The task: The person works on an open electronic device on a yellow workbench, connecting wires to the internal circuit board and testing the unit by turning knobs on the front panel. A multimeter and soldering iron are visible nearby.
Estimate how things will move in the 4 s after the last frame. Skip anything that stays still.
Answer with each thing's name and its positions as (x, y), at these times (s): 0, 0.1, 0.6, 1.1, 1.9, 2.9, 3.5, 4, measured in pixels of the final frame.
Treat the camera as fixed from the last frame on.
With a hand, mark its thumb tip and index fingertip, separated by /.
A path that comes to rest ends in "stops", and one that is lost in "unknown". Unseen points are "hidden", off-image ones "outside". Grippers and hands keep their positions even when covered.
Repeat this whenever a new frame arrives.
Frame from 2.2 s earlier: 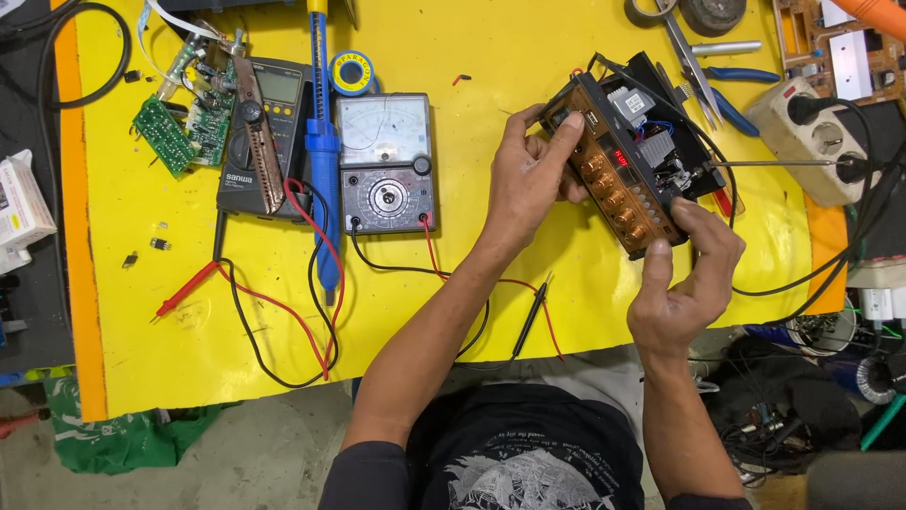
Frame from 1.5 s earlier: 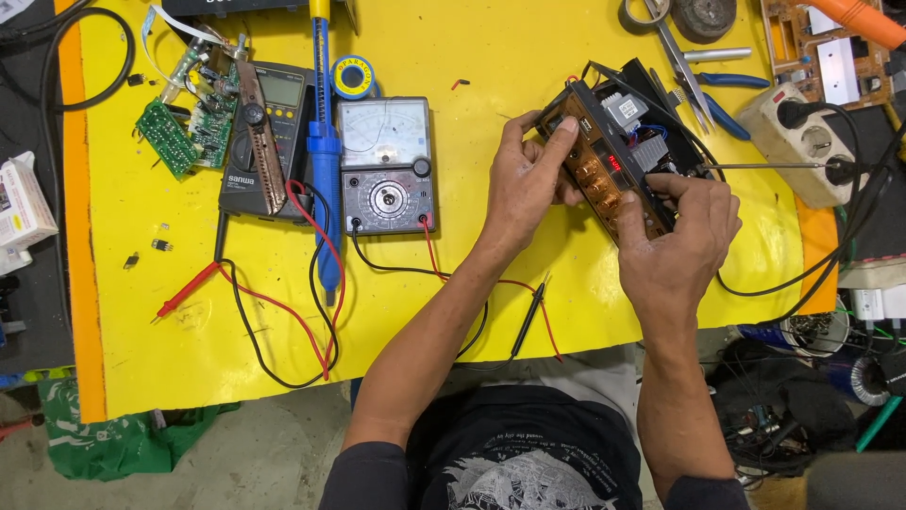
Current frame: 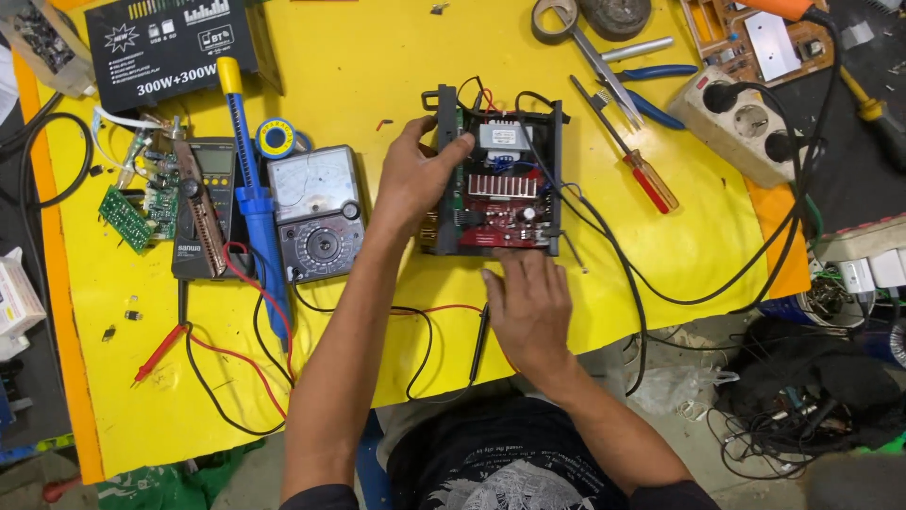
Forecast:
open black amplifier with gold knobs: (495, 173) (494, 167) (471, 170) (467, 177) stops
black speaker cable with bare wire ends: (630, 279) (630, 279) (630, 279) (553, 218) (544, 224) (539, 231) (533, 233) (533, 237)
left hand: (470, 133)/(431, 120) (471, 124)/(435, 111) (457, 118)/(439, 113) (427, 119)/(400, 98) (553, 299)/(547, 265) (539, 272)/(522, 234) (537, 277)/(513, 273) (538, 280)/(514, 281)
right hand: (484, 271)/(494, 260) (469, 275)/(483, 251) (550, 286)/(548, 263) (566, 232)/(567, 209) (542, 213)/(542, 212) (539, 219)/(532, 216) stops

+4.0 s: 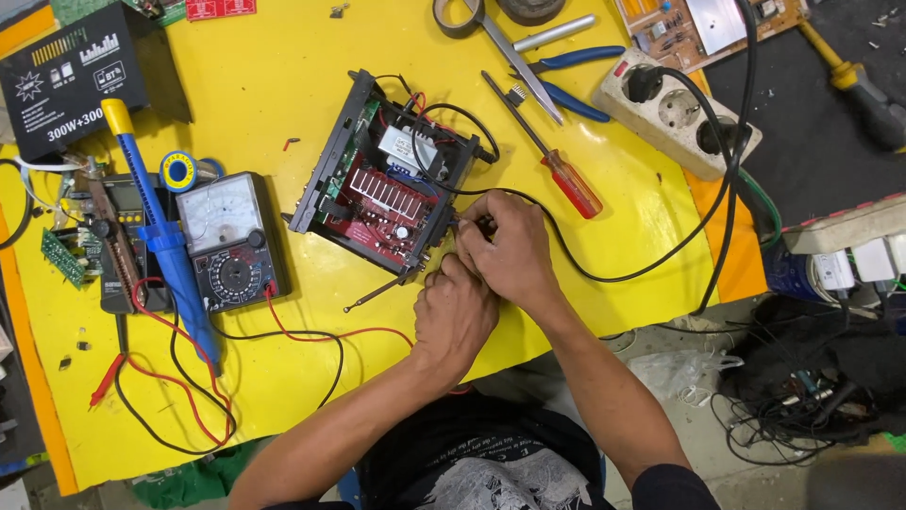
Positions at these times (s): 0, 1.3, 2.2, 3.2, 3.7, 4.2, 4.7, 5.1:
black speaker cable with bare wire ends: (481, 229) (479, 230) (481, 239) (516, 274) (488, 255) (465, 264) (452, 268) (451, 268)
left hand: (483, 279)/(459, 279) (479, 281)/(461, 270) (478, 284)/(454, 262) (456, 297)/(455, 295) (436, 284)/(394, 289) (404, 280)/(371, 281) (409, 261)/(372, 273) (410, 267)/(375, 274)
right hand: (466, 223)/(467, 218) (463, 223)/(466, 224) (464, 232)/(468, 229) (481, 275)/(483, 275) (462, 245)/(470, 245) (439, 258)/(446, 260) (428, 259)/(440, 260) (426, 258)/(440, 258)

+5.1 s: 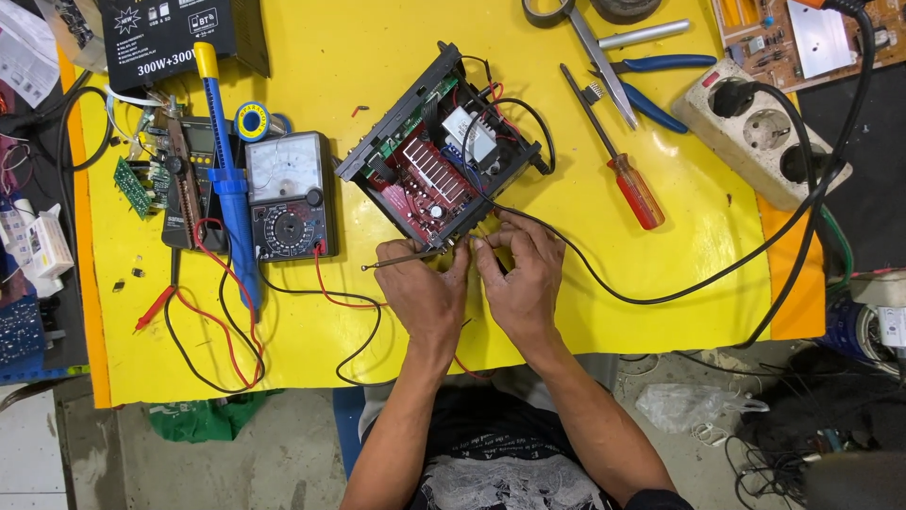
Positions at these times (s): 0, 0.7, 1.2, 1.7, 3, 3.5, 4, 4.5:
open black amplifier with gold knobs: (439, 147) (440, 149) (438, 149) (436, 149) (438, 147) (441, 151) (434, 170) (451, 162)
black speaker cable with bare wire ends: (501, 255) (497, 257) (494, 255) (507, 252) (503, 244) (515, 237) (528, 382) (528, 382)
left hand: (457, 248)/(423, 250) (454, 249)/(425, 250) (455, 247)/(423, 248) (470, 239)/(425, 237) (468, 238)/(427, 236) (472, 258)/(434, 244) (447, 276)/(448, 252) (390, 218)/(388, 183)
right hand: (477, 242)/(490, 245) (473, 241)/(486, 245) (472, 236)/(483, 239) (486, 235)/(496, 224) (484, 229)/(484, 228) (494, 224)/(496, 221) (522, 248)/(523, 215) (537, 212)/(553, 199)

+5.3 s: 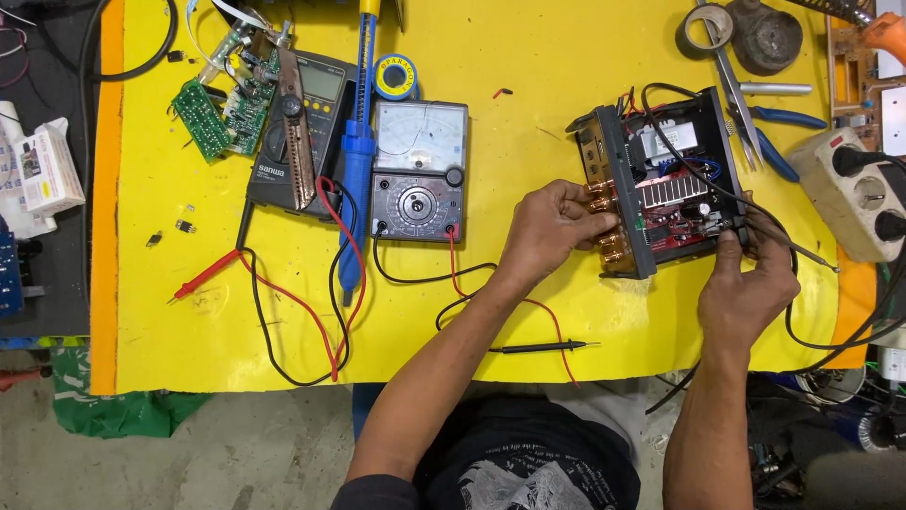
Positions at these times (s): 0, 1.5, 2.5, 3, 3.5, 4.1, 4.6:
left hand: (612, 222)/(594, 202) (602, 204)/(595, 208) (616, 221)/(594, 212) stops

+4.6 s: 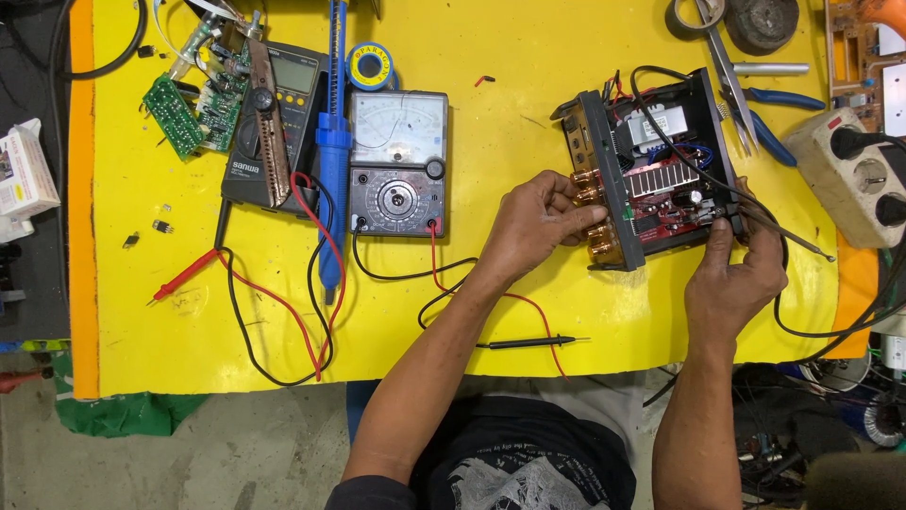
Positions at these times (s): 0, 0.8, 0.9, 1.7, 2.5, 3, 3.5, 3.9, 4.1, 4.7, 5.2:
left hand: (600, 212)/(580, 202) (592, 209)/(580, 199) (582, 204)/(571, 188) (747, 239)/(747, 226) (663, 244)/(705, 220) (595, 112)/(585, 84) (604, 128)/(593, 110) stops
right hand: (725, 220)/(744, 196) (715, 266)/(755, 250) (793, 271)/(830, 266) (813, 244)/(817, 238) (765, 332)/(778, 330) (605, 264)/(652, 250) (629, 241)/(667, 233) (633, 223)/(657, 230) (626, 248)/(667, 242) (632, 242)/(663, 239) (633, 221)/(660, 233)

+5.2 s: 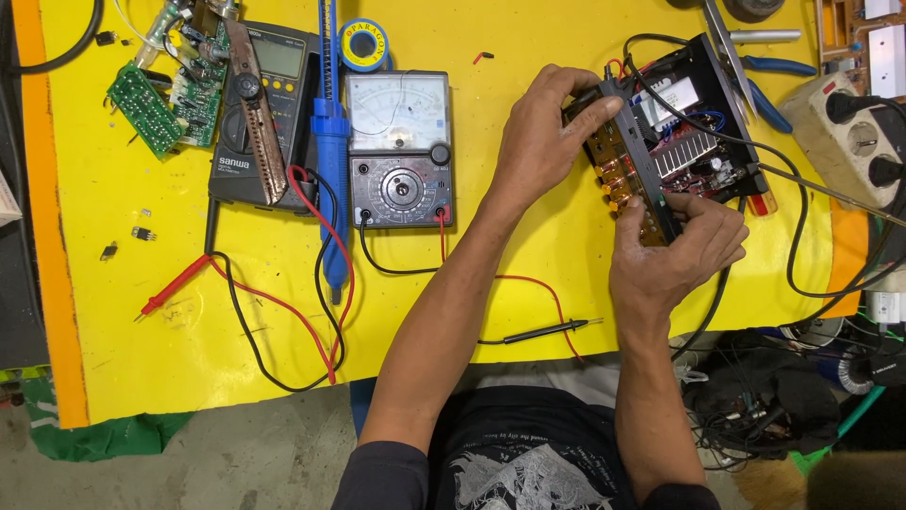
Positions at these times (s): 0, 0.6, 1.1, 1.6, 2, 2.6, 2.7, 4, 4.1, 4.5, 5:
left hand: (615, 101)/(599, 87) (615, 101)/(599, 85) (615, 99)/(599, 87) (614, 99)/(599, 87) (614, 98)/(598, 87) (614, 100)/(598, 87) (615, 99)/(598, 87) (616, 98)/(600, 85) (620, 99)/(602, 83) (631, 105)/(609, 86) (640, 103)/(616, 89)
right hand: (648, 195)/(676, 206) (651, 227)/(690, 221) (649, 227)/(685, 222) (647, 222)/(681, 212) (644, 219)/(679, 213) (649, 213)/(677, 212) (649, 213)/(677, 213) (652, 211)/(677, 213) (653, 212)/(680, 213) (663, 218)/(690, 214) (677, 217)/(703, 217)

